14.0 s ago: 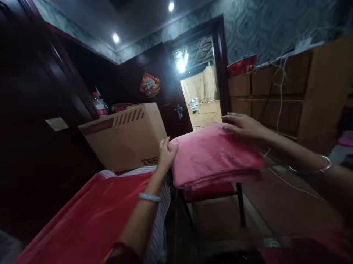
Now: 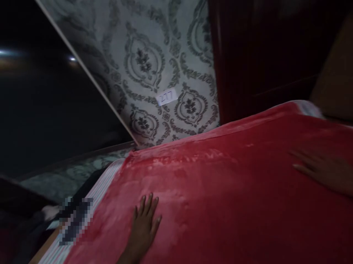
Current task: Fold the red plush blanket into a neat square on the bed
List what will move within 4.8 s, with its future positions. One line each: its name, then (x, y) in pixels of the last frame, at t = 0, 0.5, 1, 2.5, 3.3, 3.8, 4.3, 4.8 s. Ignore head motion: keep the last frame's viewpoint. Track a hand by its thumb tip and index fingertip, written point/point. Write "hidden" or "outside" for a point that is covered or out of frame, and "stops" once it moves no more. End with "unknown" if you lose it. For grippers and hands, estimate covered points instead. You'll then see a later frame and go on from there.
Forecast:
red plush blanket: (226, 191) (226, 191) (226, 191) (215, 199) (205, 201) (212, 192) (211, 192) (209, 193)
left hand: (154, 216)/(157, 200) (107, 236)/(100, 228) (145, 193)/(144, 184) (116, 189)/(117, 184) (97, 183)/(102, 177) (101, 183)/(105, 179) (106, 186)/(107, 188) (105, 187)/(106, 188)

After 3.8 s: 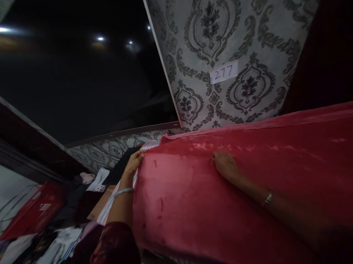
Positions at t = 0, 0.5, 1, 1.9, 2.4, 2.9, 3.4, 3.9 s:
red plush blanket: (265, 183) (261, 183) (259, 184) (275, 195) (276, 194) (282, 192) (273, 181) (263, 182)
left hand: (146, 154)/(147, 152) (147, 159)/(149, 161) (147, 159)/(148, 161) (142, 165)/(143, 167) (139, 160)/(141, 163) (145, 164)/(147, 165) (216, 162)/(215, 162) (201, 148)/(199, 150)
right hand: (214, 157)/(212, 160) (213, 159)/(211, 161) (214, 157)/(212, 160) (218, 174)/(219, 173) (227, 166)/(230, 170) (221, 165)/(221, 167) (223, 161)/(218, 159) (327, 160)/(318, 151)

